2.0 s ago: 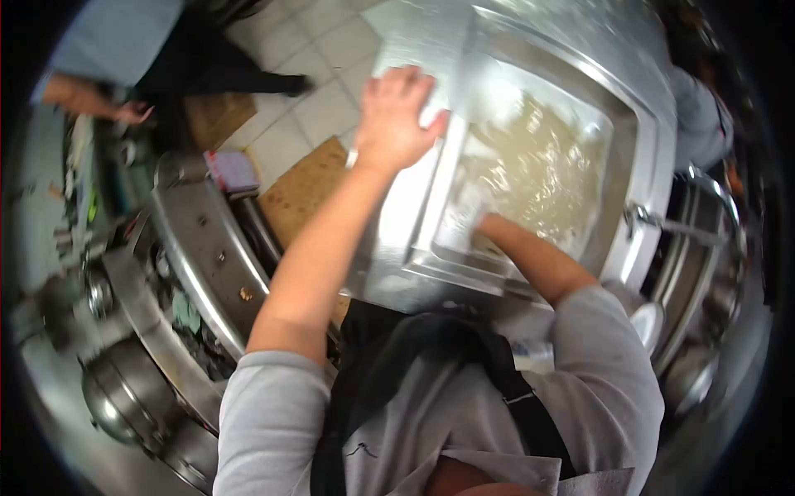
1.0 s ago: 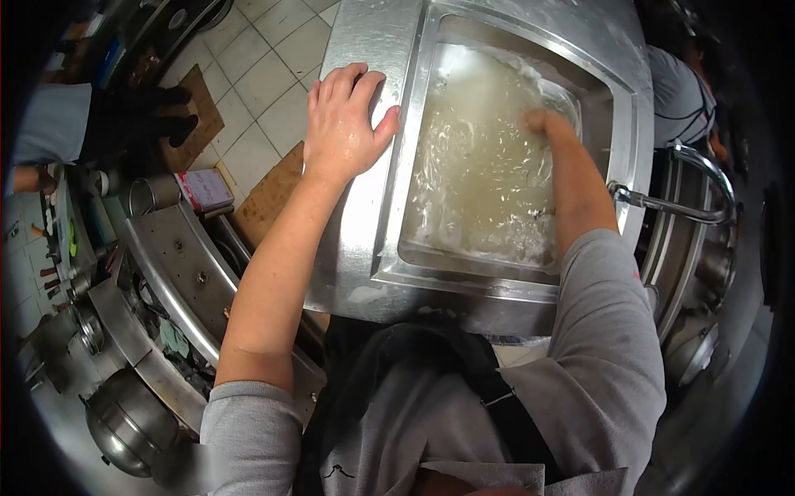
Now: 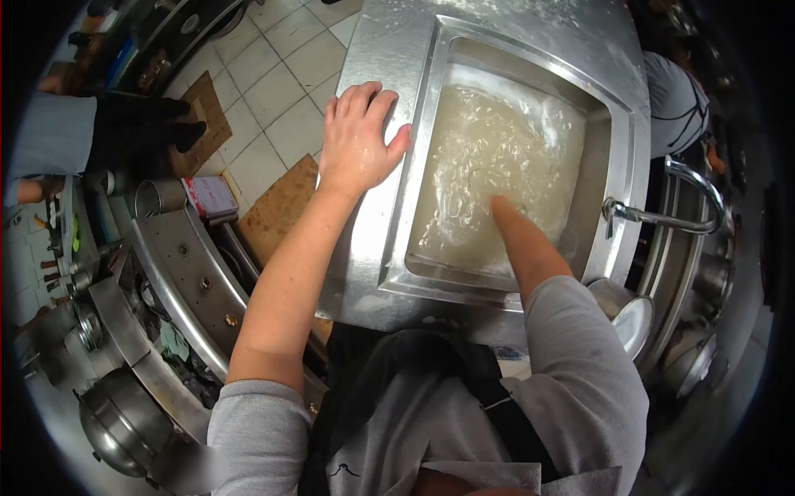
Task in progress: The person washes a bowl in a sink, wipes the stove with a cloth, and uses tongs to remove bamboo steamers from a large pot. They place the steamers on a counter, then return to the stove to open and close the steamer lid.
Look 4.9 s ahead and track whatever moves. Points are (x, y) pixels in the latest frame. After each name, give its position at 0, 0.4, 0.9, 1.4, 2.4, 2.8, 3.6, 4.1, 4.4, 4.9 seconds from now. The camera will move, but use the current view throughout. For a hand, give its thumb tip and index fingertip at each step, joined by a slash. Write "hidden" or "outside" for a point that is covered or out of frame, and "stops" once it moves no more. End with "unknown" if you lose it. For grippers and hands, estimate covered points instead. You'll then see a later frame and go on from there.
small stainless steel bowl: hidden (463, 221) (528, 177) (556, 172) (544, 143) (564, 162) (531, 197) (534, 153) (529, 181) (547, 178)
left hand: (403, 124)/(393, 92) (403, 126)/(393, 95) (417, 129)/(404, 96) (563, 217)/(541, 205) (559, 165)/(567, 141) (576, 203)/(568, 190) (546, 158)/(544, 147) (543, 185)/(543, 180) (540, 202)/(550, 173) (547, 224)/(553, 193)
right hand: (455, 205)/(460, 212) (455, 168)/(443, 190) (579, 157)/(537, 143) (594, 224)/(601, 208) (576, 167)/(556, 149) (591, 185)/(573, 177) (551, 137)/(550, 119) (569, 153)/(564, 143) (568, 194)/(538, 181) (579, 189)/(556, 182)

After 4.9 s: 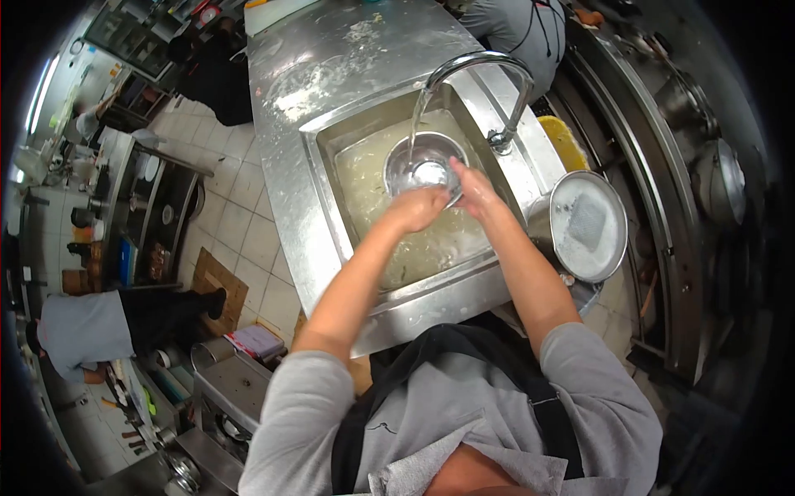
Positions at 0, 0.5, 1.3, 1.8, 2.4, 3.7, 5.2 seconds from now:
small stainless steel bowl: (425, 170) (418, 150) (395, 152) (376, 173) (410, 187) (230, 413) outside
left hand: (444, 198)/(440, 175) (427, 176)/(432, 170) (379, 131)/(390, 131) (357, 153)/(366, 149) (420, 241)/(418, 225) (354, 444)/(358, 441) (334, 424)/(343, 418)
right hand: (451, 156)/(443, 166) (418, 156)/(429, 138) (439, 187)/(438, 159) (487, 163)/(496, 143) (432, 190)/(434, 186) (225, 398)/(233, 392) outside

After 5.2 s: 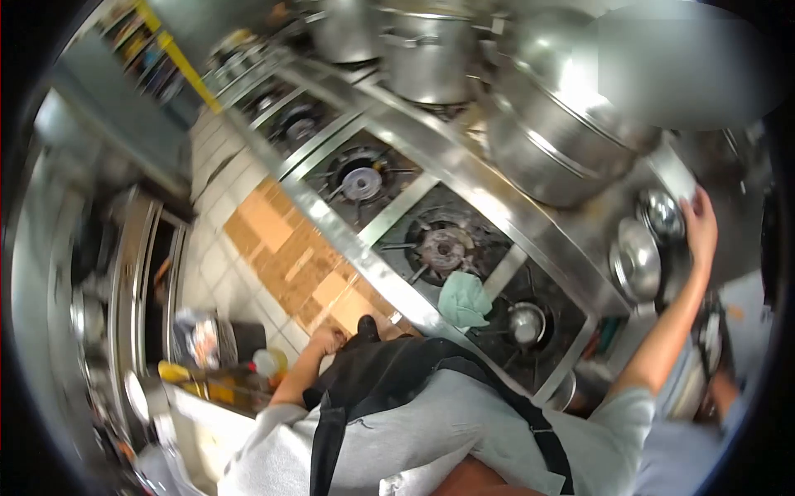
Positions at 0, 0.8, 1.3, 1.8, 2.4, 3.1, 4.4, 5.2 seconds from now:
small stainless steel bowl: (671, 171) (644, 184) hidden hidden hidden hidden hidden hidden
left hand: (346, 335)/(341, 335) (276, 345)/(271, 331) (252, 344)/(252, 339) (234, 340)/(235, 339) (149, 391)/(159, 394) (190, 467)/(197, 466) (195, 459)/(202, 454) (286, 480)/(296, 477)
right hand: (685, 198)/(696, 186) (348, 302)/(352, 289) (382, 317)/(382, 310) (346, 277)/(350, 276) (277, 241)/(282, 241) unknown

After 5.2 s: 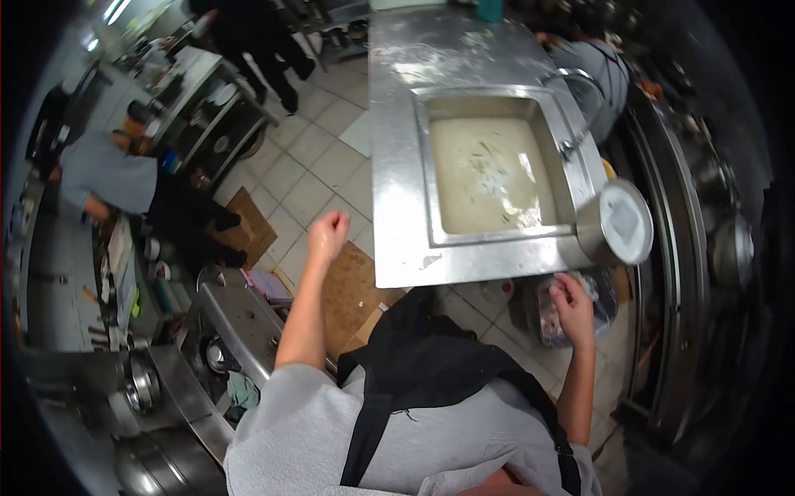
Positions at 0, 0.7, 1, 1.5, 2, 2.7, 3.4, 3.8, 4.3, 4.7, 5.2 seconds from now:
left hand: (347, 214)/(344, 220) (340, 328)/(335, 332) (357, 358)/(358, 360) (362, 352)/(362, 356) (381, 367)/(378, 374) (382, 373)/(377, 382) (364, 349)/(363, 354) (355, 336)/(355, 340) (351, 322)/(348, 327) (367, 340)/(363, 348) (384, 384)/(381, 391)
right hand: (555, 287)/(557, 274) (475, 225)/(479, 225) (493, 148)/(494, 148) (479, 209)/(481, 209) (482, 212)/(485, 211) (478, 206)/(480, 200) (492, 146)/(484, 148) (563, 229)/(563, 235) (526, 204)/(525, 195) (486, 193)/(487, 191) (486, 213)/(488, 211)

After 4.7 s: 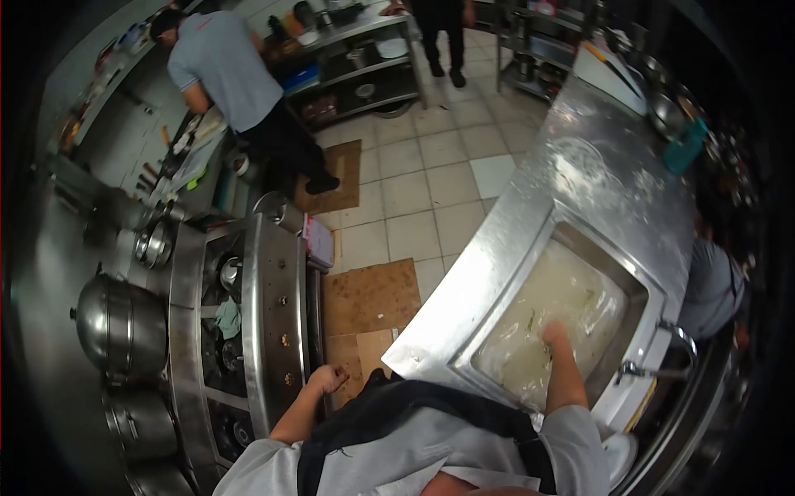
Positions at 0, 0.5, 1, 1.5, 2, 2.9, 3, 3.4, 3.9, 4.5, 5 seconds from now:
left hand: (348, 372)/(342, 373) (333, 409)/(327, 410) (333, 405)/(327, 406) (334, 406)/(327, 408) (333, 410)/(327, 411) (338, 408)/(332, 409) (337, 405)/(331, 407) (341, 404)/(334, 405) (343, 413)/(337, 414) (343, 406)/(337, 407) (346, 412)/(340, 414)
right hand: (543, 329)/(546, 326) (531, 340)/(535, 338) (533, 342)/(536, 340) (532, 344)/(535, 342) (531, 345)/(534, 345) (516, 310)/(517, 310) unknown

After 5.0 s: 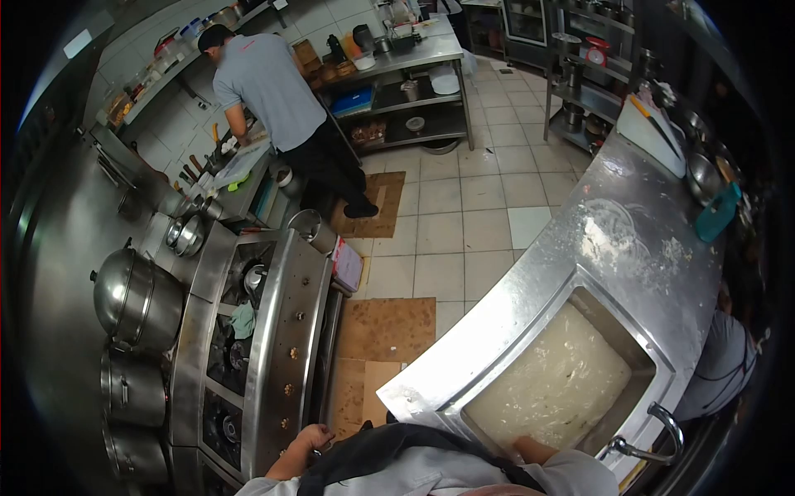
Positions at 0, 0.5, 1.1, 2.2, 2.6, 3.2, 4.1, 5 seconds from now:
left hand: (334, 432)/(328, 432) (330, 431)/(325, 431) (327, 429)/(321, 430) (334, 428)/(328, 427) (336, 431)/(330, 431) (332, 427)/(327, 427) (337, 428)/(331, 428) (341, 408)/(339, 414)

